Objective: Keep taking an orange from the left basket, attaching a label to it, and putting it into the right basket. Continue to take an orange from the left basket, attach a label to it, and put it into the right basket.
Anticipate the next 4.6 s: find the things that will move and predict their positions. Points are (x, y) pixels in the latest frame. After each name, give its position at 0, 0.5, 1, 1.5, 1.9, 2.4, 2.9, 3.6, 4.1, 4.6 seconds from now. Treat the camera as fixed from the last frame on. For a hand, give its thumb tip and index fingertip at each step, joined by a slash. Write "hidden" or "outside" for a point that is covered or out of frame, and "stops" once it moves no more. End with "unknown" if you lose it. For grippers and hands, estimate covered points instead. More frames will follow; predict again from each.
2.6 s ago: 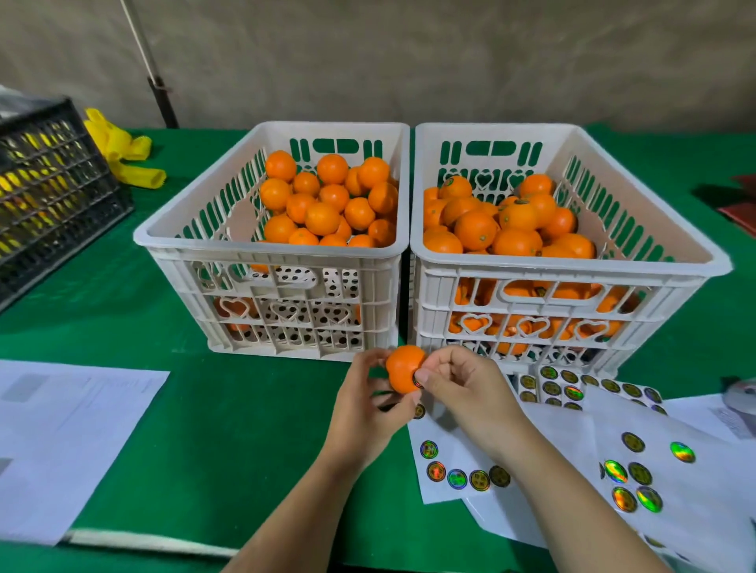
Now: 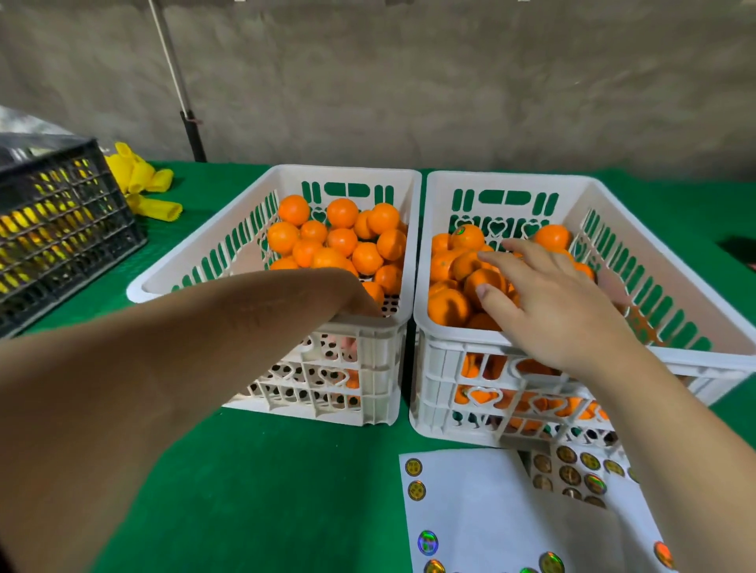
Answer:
orange: hidden hidden hidden (384, 428) (389, 446) (420, 488) (421, 486) (421, 486) (420, 481) (396, 475)
white sticker sheet: (470, 520) (470, 520) (470, 520) (470, 520) (473, 528) (486, 523) (488, 528) (481, 529) stops
round holographic sticker: (413, 467) (413, 467) (413, 467) (413, 467) (413, 467) hidden hidden hidden (425, 478) hidden
right hand: (484, 281)/(481, 248) (482, 282)/(484, 249) (484, 279)/(490, 249) (487, 305)/(485, 282) (413, 486)/(420, 461) (432, 478)/(418, 470) (430, 466)/(423, 456) (437, 445)/(433, 446) (441, 520)/(420, 470) (390, 525)/(388, 448)

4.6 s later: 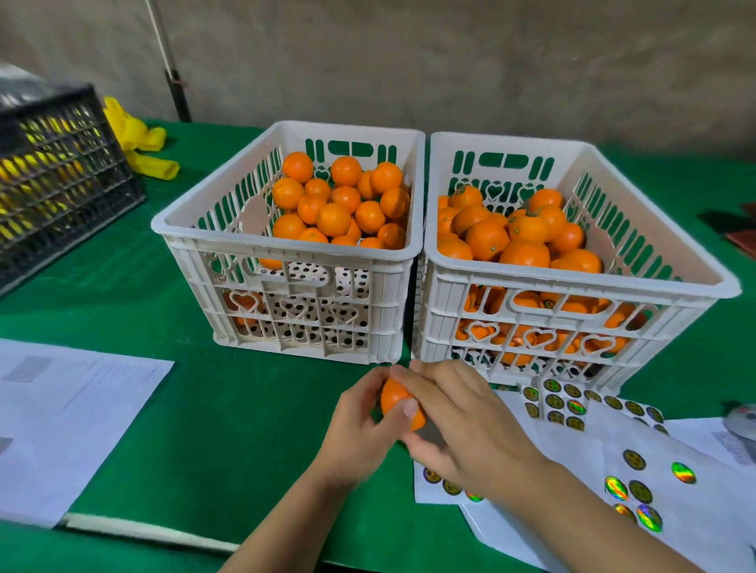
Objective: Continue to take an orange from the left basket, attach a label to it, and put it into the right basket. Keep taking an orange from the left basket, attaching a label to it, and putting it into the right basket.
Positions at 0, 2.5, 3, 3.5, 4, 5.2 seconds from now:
orange: (402, 402) hidden hidden (477, 247) stops
orange: hidden (328, 202) (425, 368) (401, 373) (425, 434) (399, 405)
round holographic sticker: (422, 413) (422, 413) (422, 413) (422, 413) (458, 399) hidden
left hand: (416, 393)/(412, 383) (340, 228)/(334, 196) (450, 407)/(420, 342) (421, 384)/(394, 355) (439, 466)/(428, 413) (407, 401)/(399, 382)
right hand: (401, 430)/(399, 367) (427, 234)/(442, 210) (437, 229)/(446, 205) (422, 424)/(424, 398) (431, 411)/(436, 410) (391, 436)/(404, 376)

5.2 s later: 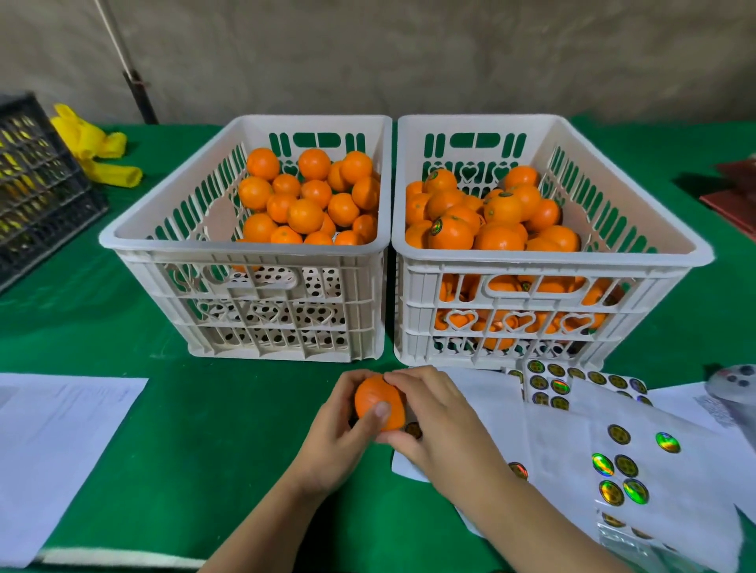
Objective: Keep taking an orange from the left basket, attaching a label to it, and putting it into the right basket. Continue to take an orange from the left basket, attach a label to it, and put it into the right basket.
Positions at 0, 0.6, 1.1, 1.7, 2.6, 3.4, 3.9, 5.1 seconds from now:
orange: (379, 403) (459, 187) hidden hidden (483, 195) stops
orange: (305, 216) (305, 216) (305, 216) (305, 216) (305, 216) (310, 216) (316, 215) (364, 378)
left hand: (386, 399)/(379, 379) (347, 246)/(344, 229) (341, 233)/(330, 261) (340, 232)/(327, 264) (342, 233)/(309, 266) (327, 222)/(336, 211) (350, 216)/(312, 171) (384, 379)/(361, 351)
right hand: (374, 436)/(383, 373) (451, 215)/(483, 131) (410, 225)/(416, 182) (407, 188)/(406, 154) (372, 205)/(376, 171) (367, 226)/(384, 178) (365, 233)/(388, 197) (397, 448)/(401, 425)

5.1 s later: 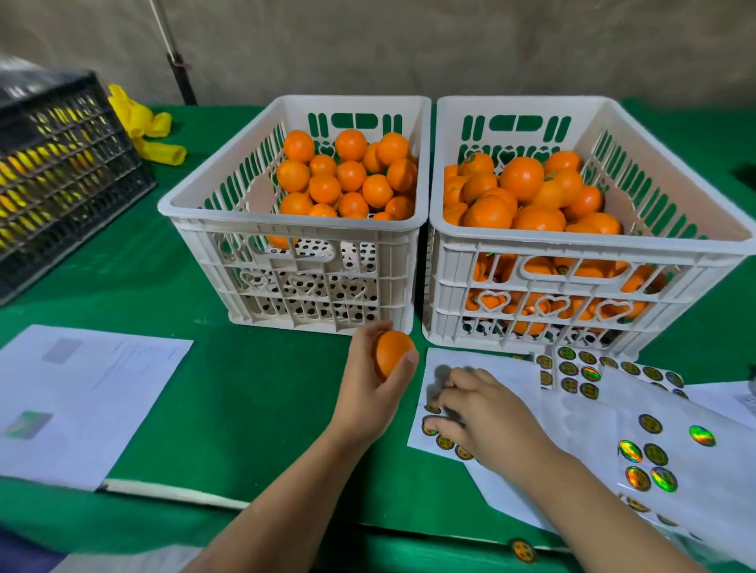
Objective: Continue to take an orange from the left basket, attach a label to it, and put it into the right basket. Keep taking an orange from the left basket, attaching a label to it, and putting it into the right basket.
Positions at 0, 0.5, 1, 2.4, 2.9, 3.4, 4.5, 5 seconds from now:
orange: (393, 353) (413, 375) (414, 377) hidden (637, 231) stops
orange: hidden hidden hidden hidden hidden (393, 136) (435, 360) (437, 361)
left hand: (414, 353)/(392, 326) (440, 392)/(416, 343) (439, 397)/(415, 336) (376, 165)/(389, 159) unknown
right hand: (423, 420)/(426, 400) (433, 411)/(435, 408) (447, 352)/(441, 352) (464, 182)/(493, 121) (445, 191)/(460, 149) (452, 187)/(467, 152) (423, 430)/(434, 418) (440, 412)/(443, 414)

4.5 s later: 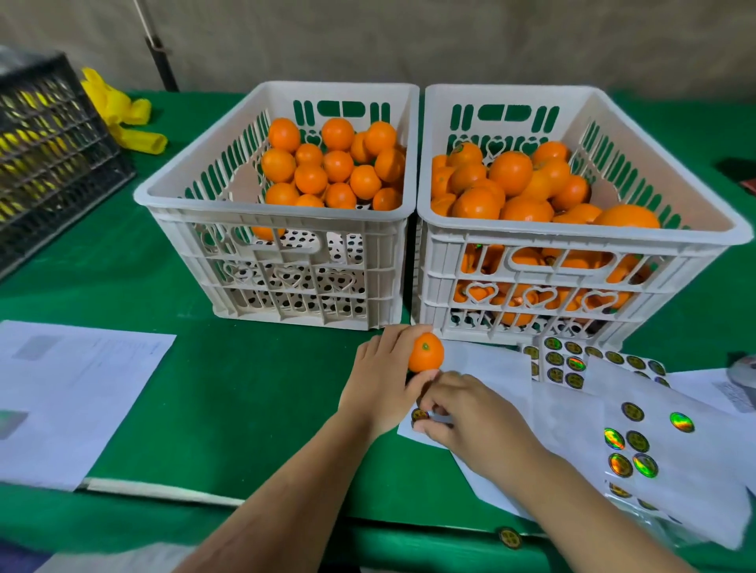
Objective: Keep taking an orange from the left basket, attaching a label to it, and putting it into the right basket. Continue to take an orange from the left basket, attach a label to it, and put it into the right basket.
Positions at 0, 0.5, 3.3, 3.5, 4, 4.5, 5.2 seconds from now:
orange: (424, 352) (426, 353) (597, 202) stops
orange: hidden hidden (365, 138) (348, 146) (453, 362) (401, 334) (422, 347)
white sticker sheet: (472, 399) (465, 389) (465, 389) (465, 389) (465, 389) (434, 382) (418, 384)
left hand: (432, 368)/(425, 326) (427, 373)/(426, 324) (387, 140)/(381, 119) (396, 142)/(360, 80) (483, 379)/(464, 328) (420, 342)/(400, 318) (440, 363)/(425, 318)
right hand: (412, 422)/(423, 409) (428, 403)/(431, 405) (435, 176)/(450, 163) (431, 186)/(446, 157) (457, 162)/(453, 146) (437, 407)/(440, 375) (455, 392)/(460, 393)

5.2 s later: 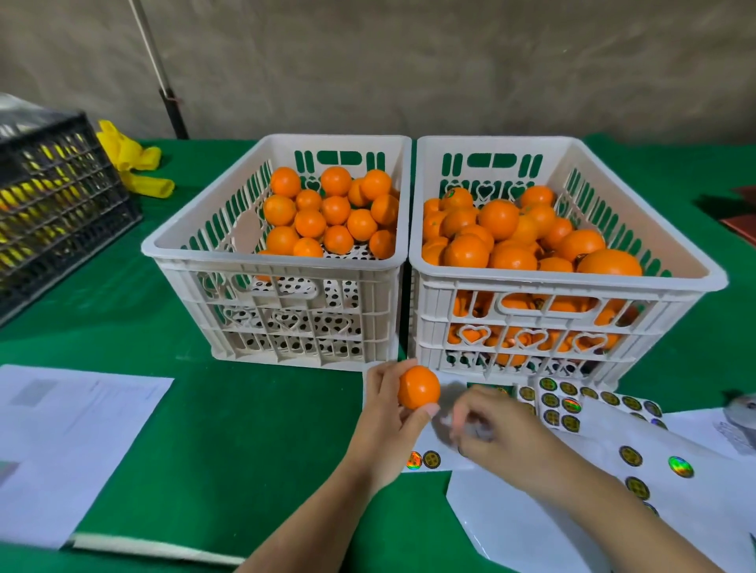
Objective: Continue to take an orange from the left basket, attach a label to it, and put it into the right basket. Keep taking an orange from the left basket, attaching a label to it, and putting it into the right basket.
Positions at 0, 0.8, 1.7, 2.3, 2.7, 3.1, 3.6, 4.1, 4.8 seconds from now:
orange: (418, 388) (426, 390) (545, 235) stops
orange: (307, 249) (307, 249) (307, 249) (332, 225) (348, 209) (388, 368) (428, 408) stops
round holographic sticker: hidden (453, 449) (453, 449) (453, 449) (453, 449) (453, 449) hidden hidden (429, 408)
left hand: (436, 406)/(420, 361) (444, 412)/(420, 361) (424, 312)/(431, 305) unknown
right hand: (451, 438)/(456, 438) (415, 392)/(419, 375) (399, 231)/(419, 202) (393, 238)/(417, 199) (395, 239)/(420, 202) (401, 241)/(429, 213) (452, 448)/(455, 436) (465, 443)/(464, 448) (442, 437)/(433, 392)

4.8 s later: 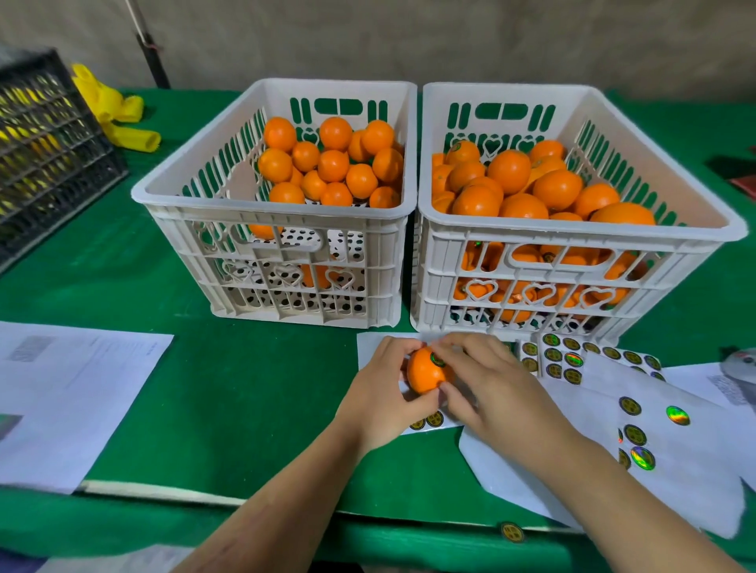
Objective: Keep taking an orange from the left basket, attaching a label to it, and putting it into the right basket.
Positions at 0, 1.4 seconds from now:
orange: (426, 370) (510, 159)
left hand: (442, 394)/(428, 349) (357, 211)/(369, 210)
right hand: (447, 389)/(438, 346) (475, 163)/(507, 109)

